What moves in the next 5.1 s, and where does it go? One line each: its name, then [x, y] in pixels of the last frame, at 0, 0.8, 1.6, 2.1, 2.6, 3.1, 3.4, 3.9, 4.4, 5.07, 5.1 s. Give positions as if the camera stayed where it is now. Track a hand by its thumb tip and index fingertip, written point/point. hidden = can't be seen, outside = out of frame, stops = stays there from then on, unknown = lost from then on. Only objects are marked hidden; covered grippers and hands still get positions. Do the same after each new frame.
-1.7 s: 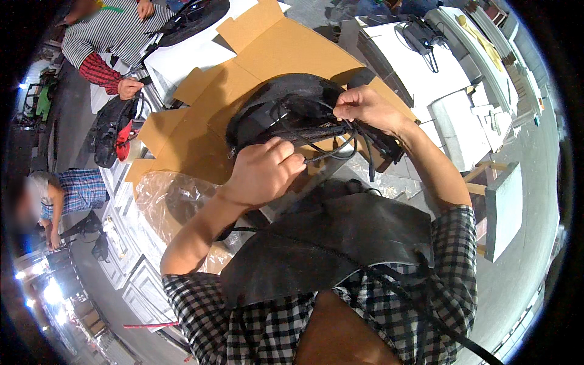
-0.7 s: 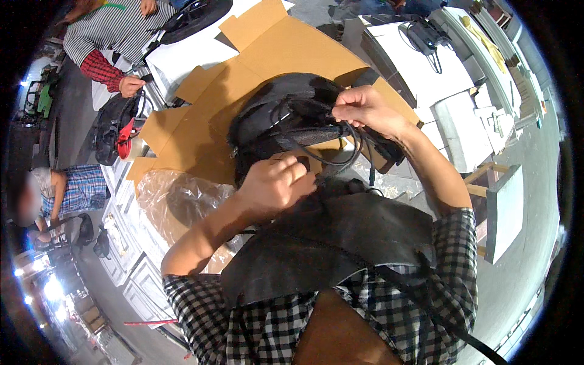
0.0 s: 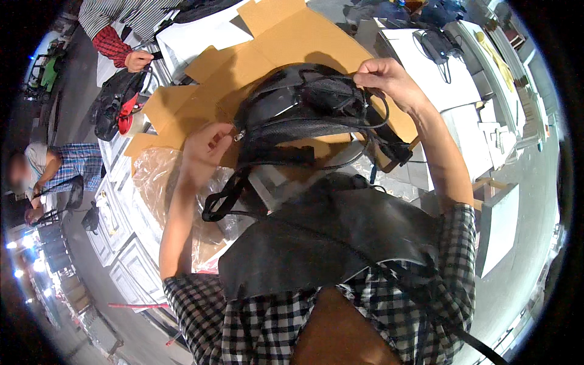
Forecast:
black cable: [372, 132] [368, 139] [370, 139] [371, 140] [352, 163] [364, 153] stops
left hand: [227, 139]/[230, 128] [256, 180]/[260, 170] [243, 143]/[246, 132] [252, 171]/[254, 159] [264, 124]/[269, 108] [284, 117]/[272, 95] [284, 119]/[273, 101] [284, 123]/[275, 96] [283, 118]/[275, 94] [278, 123]/[281, 98] [276, 124]/[281, 100]
right hand: [356, 80]/[361, 87] [345, 65]/[355, 72] [353, 79]/[358, 87] [351, 80]/[357, 88] [349, 115]/[352, 123] [344, 93]/[338, 87] [328, 98]/[314, 78] [327, 96]/[312, 80] [320, 78]/[311, 70] [322, 85]/[311, 76] [322, 84]/[312, 75]

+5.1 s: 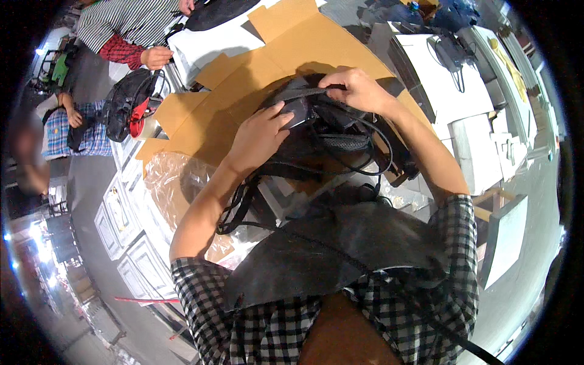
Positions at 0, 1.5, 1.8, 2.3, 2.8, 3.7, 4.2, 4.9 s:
black mesh waist bag: [318, 114] [313, 124] [312, 124] [312, 123] [304, 122] [293, 122] [297, 118] [299, 118]
left hand: [286, 134]/[291, 110] [274, 124]/[287, 105] [271, 114]/[287, 103] [271, 119]/[283, 98] [279, 142]/[286, 126] [264, 170]/[259, 135] [271, 149]/[264, 132] [264, 135]/[256, 129]
right hand: [332, 95]/[322, 85] [299, 186]/[297, 154] [298, 186]/[295, 155] [293, 185]/[293, 156] [314, 132]/[296, 108] [327, 152]/[316, 139] [323, 150]/[309, 136] [331, 150]/[306, 131]

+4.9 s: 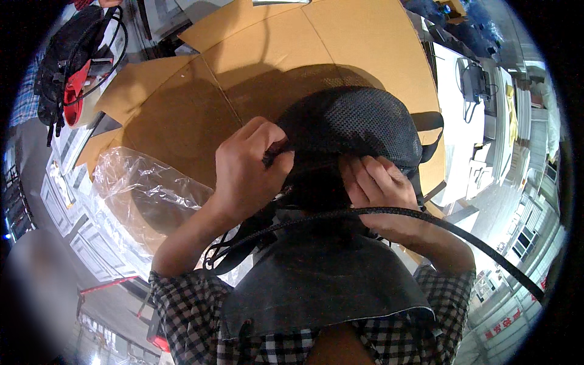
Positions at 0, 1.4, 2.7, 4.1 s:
black mesh waist bag: [345, 146] [361, 152] [358, 147] [363, 159]
gray power bank with display: hidden [346, 176] [346, 176] [345, 192]
left hand: [286, 151]/[278, 143] [314, 171]/[309, 151] [307, 192]/[322, 167] [317, 184]/[326, 161]
right hand: [366, 190]/[347, 163] [363, 219]/[362, 206] [355, 213]/[355, 199] [380, 130]/[387, 121]

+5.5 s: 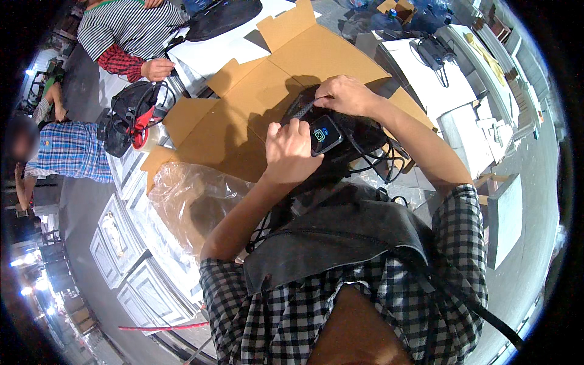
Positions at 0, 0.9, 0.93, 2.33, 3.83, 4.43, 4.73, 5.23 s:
black mesh waist bag: [336, 132] [322, 131] [322, 131] [316, 142] [302, 144] [300, 133] [300, 134] [301, 128]
gray power bank with display: [316, 138] [287, 141] [287, 141] [307, 116] [332, 155] [361, 168] [358, 165] [314, 179]
black cable: [376, 166] [376, 166] [376, 166] [386, 74] [364, 120] [351, 118] [349, 111] [342, 134]
left hand: [318, 156]/[304, 135] [296, 158]/[280, 131] [296, 158]/[280, 131] [309, 109]/[308, 107] [293, 127]/[308, 98] [278, 81]/[279, 78] [275, 88]/[274, 85] [270, 80]/[268, 78]
right hand: [319, 104]/[322, 100] [346, 122]/[351, 117] [349, 133]/[355, 127] [316, 200]/[298, 192] [335, 128]/[308, 138] [362, 136]/[326, 158] [354, 134]/[324, 157] [307, 154]/[292, 164]

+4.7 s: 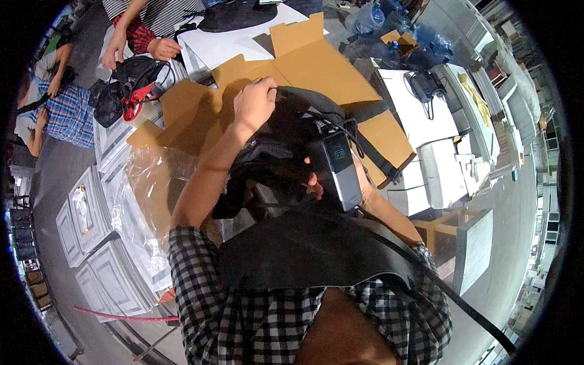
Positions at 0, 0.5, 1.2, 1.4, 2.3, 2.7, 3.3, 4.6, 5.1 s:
gray power bank with display: [339, 172] [294, 181] [285, 184] [288, 196] [291, 148] [293, 89] [315, 92] [290, 102] [303, 102]
black cable: [338, 123] [326, 143] [326, 143] [342, 152] [294, 45] [322, 35] [336, 63] [330, 34] [330, 34]
left hand: [273, 89]/[273, 86] [270, 80]/[269, 78] [316, 130]/[323, 116] [327, 164]/[326, 155] [280, 54]/[282, 61] [256, 77]/[257, 86] [300, 114]/[293, 95] [282, 109]/[286, 98] [308, 110]/[306, 94]
right hand: [339, 144]/[307, 159] [291, 156]/[275, 163] [292, 156]/[271, 177] [287, 169]/[274, 175] [286, 116]/[272, 131] [299, 69]/[276, 86] [316, 79]/[292, 85] [325, 101]/[304, 79] [333, 106]/[313, 82]

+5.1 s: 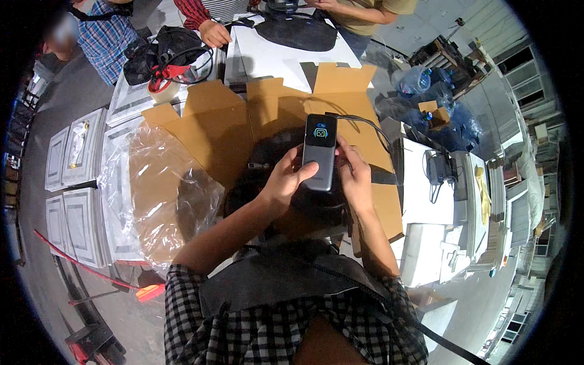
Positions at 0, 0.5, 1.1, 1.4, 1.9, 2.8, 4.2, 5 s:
gray power bank with display: [319, 152] [322, 155] [316, 151] [314, 155] [314, 155] [314, 155] [305, 144] [302, 134]
left hand: [320, 165]/[326, 147] [320, 169]/[324, 153] [303, 154]/[322, 150] [298, 157]/[318, 154] [299, 158]/[318, 157] [301, 159]/[320, 155] [303, 156]/[304, 147] [295, 128]/[306, 133]
right hand: [346, 166]/[338, 137] [343, 166]/[337, 140] [341, 158]/[336, 138] [339, 156]/[331, 135] [338, 153]/[327, 130] [338, 156]/[327, 132] [316, 157]/[322, 128] [318, 142]/[322, 124]

